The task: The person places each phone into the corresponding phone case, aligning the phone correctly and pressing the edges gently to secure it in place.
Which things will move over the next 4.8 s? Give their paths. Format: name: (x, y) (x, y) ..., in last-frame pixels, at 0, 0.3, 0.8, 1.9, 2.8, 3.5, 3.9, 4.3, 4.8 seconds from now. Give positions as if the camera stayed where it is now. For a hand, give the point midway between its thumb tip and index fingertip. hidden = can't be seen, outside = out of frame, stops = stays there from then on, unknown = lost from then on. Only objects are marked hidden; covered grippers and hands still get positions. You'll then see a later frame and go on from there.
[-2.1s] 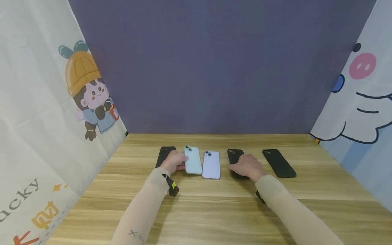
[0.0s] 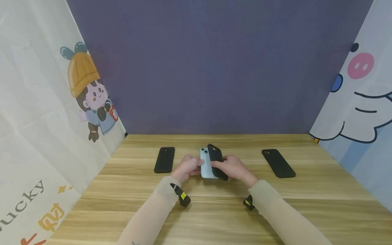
black phone case: (217, 162) (218, 161) (217, 162) (214, 162) (213, 164) (213, 167) (214, 171) stops
left hand: (207, 163) (208, 164) (209, 163) (209, 165) (209, 162) (211, 164) (212, 168) stops
right hand: (218, 163) (218, 163) (217, 163) (221, 165) (220, 167) (224, 159) stops

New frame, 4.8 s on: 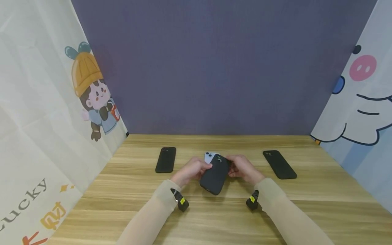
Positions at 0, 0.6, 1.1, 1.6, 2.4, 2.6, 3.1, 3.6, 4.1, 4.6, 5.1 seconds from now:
black phone case: (215, 174) (216, 178) (216, 178) (216, 179) (216, 177) (219, 173) (221, 174) (214, 166) (212, 163) (213, 164) (217, 162)
left hand: (214, 170) (216, 172) (217, 173) (217, 173) (216, 171) (214, 170) (205, 177) (203, 160) (200, 158) (200, 157) (202, 161)

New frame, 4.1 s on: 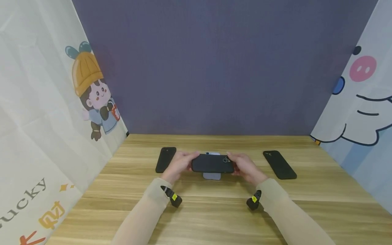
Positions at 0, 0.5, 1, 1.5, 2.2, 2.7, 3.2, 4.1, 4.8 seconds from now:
black phone case: (213, 163) (213, 164) (217, 162) (219, 160) (219, 163) (218, 167) (216, 173) (206, 172) (195, 164)
left hand: (200, 158) (200, 157) (202, 160) (204, 166) (205, 170) (210, 167) (218, 176) (208, 177) (197, 168)
right hand: (228, 159) (228, 159) (231, 156) (235, 155) (235, 156) (233, 158) (226, 163) (230, 166) (243, 162)

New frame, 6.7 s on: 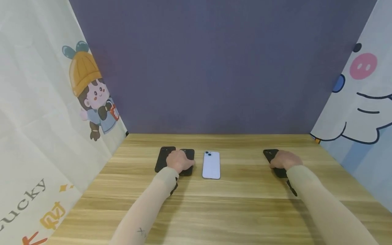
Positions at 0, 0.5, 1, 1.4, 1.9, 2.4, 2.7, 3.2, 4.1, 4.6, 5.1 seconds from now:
black phone case: (277, 163) (277, 163) (277, 163) (277, 163) (277, 163) (277, 163) (277, 163) (277, 163) (273, 163) (260, 162) (246, 159)
left hand: (190, 164) (190, 162) (199, 162) (212, 165) (215, 167) (215, 168) (215, 167) (211, 163) stops
right hand: (278, 164) (277, 164) (277, 164) (277, 164) (276, 164) (277, 163) (277, 164) (277, 164) (274, 162) (262, 165) (249, 163)

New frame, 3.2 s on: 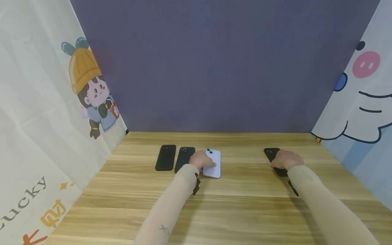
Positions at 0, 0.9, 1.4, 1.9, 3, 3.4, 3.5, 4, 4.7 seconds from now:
lavender phone: (212, 163) (212, 164) (213, 163) (215, 161) (220, 161) stops
black phone case: (278, 162) (274, 162) (262, 161) (247, 158) (230, 159) (228, 160) (228, 160) (226, 158) (227, 153)
left hand: (212, 161) (208, 163) (209, 163) (210, 163) (217, 163) (219, 164) (219, 163) (220, 162) (221, 157)
right hand: (278, 163) (275, 160) (263, 163) (250, 162) (231, 163) (229, 163) (229, 163) (227, 160) (233, 156)

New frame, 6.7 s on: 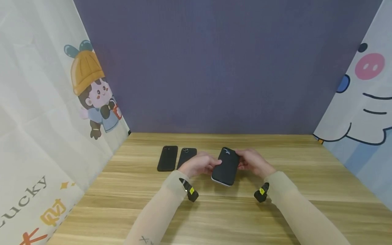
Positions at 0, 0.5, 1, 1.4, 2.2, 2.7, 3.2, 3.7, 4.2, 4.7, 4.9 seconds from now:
black phone case: (225, 166) (226, 167) (227, 164) (229, 161) (226, 159) (227, 162) (228, 162) (227, 161) (229, 158) (226, 159) (225, 159)
left hand: (224, 166) (225, 167) (226, 164) (223, 165) (218, 158) (219, 158) (219, 157) (217, 157) (212, 154) stops

